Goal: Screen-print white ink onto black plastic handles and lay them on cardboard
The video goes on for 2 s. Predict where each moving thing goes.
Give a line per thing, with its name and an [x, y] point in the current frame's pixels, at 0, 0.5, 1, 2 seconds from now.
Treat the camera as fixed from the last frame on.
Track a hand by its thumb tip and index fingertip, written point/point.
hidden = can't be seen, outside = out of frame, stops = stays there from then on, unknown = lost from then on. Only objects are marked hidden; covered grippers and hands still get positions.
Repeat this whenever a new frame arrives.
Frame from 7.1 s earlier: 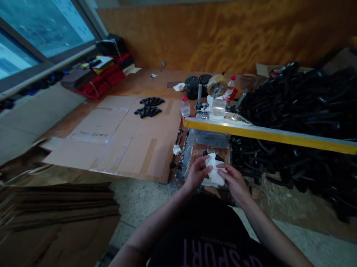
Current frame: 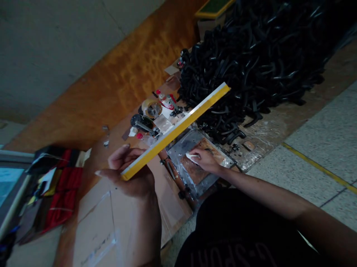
yellow-edged screen printing frame: [176, 132] [200, 148] [201, 152] [194, 145]
ink-smeared squeegee: [162, 124] [162, 124] [173, 139] [171, 128]
left hand: [95, 170]/[129, 150] [185, 198]/[189, 184] [183, 195]/[187, 181] [165, 189]/[172, 176]
right hand: [190, 159]/[187, 157] [199, 110]/[195, 103] [178, 142]/[178, 137] [176, 115]/[171, 109]

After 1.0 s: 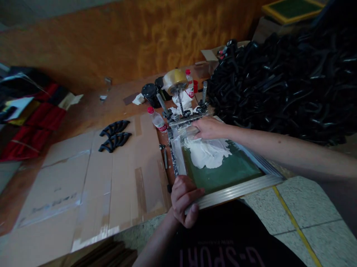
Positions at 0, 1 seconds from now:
yellow-edged screen printing frame: [215, 159] [216, 151]
ink-smeared squeegee: [191, 133] [196, 121]
left hand: [197, 206]/[206, 193] [189, 199]/[202, 187]
right hand: [196, 138]/[197, 133] [211, 111]/[207, 101]

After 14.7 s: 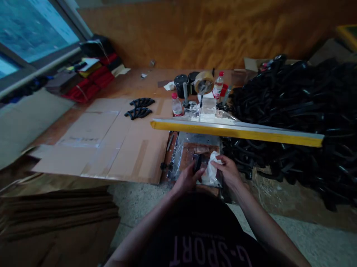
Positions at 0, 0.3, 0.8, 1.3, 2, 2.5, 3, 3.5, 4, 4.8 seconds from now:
white tissue: [212, 170] [193, 164] [182, 164] [181, 159] [183, 157] [208, 161] hidden hidden hidden hidden
black plastic handle: [197, 166] [182, 173] [180, 175] [180, 173] [181, 172] [191, 170] [214, 167] [245, 164] hidden hidden
left hand: [204, 170]/[201, 170] [186, 178]/[179, 178] [185, 178]/[180, 180] [185, 178]/[180, 179] [184, 179]/[180, 179] [192, 175]/[189, 176] [190, 167]/[191, 163] [238, 164]/[238, 157] [201, 166]/[201, 163] [163, 117]/[175, 122]
right hand: [211, 162]/[213, 162] [191, 164]/[190, 165] [180, 165]/[182, 165] [178, 158]/[180, 158] [181, 158]/[182, 158] [203, 144]/[202, 144] unknown

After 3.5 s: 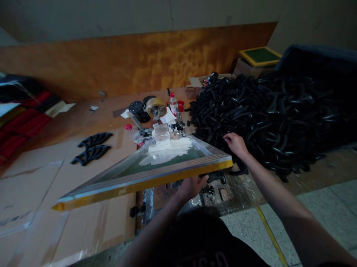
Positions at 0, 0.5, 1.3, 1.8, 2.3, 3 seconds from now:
yellow-edged screen printing frame: [162, 162] [162, 162] [168, 159] [176, 183] [178, 179] [177, 178]
ink-smeared squeegee: [162, 134] [162, 134] [162, 134] [162, 134] [167, 160] [166, 179]
left hand: [205, 179]/[204, 171] [171, 197]/[173, 192] [97, 173]/[120, 169] [139, 202]/[142, 190] [149, 201]/[148, 190] [150, 200]/[150, 190]
right hand: [226, 139]/[222, 139] [213, 153]/[209, 148] [174, 181]/[178, 178] [202, 159]/[198, 159] [169, 163]/[168, 156] [170, 179]/[169, 180]

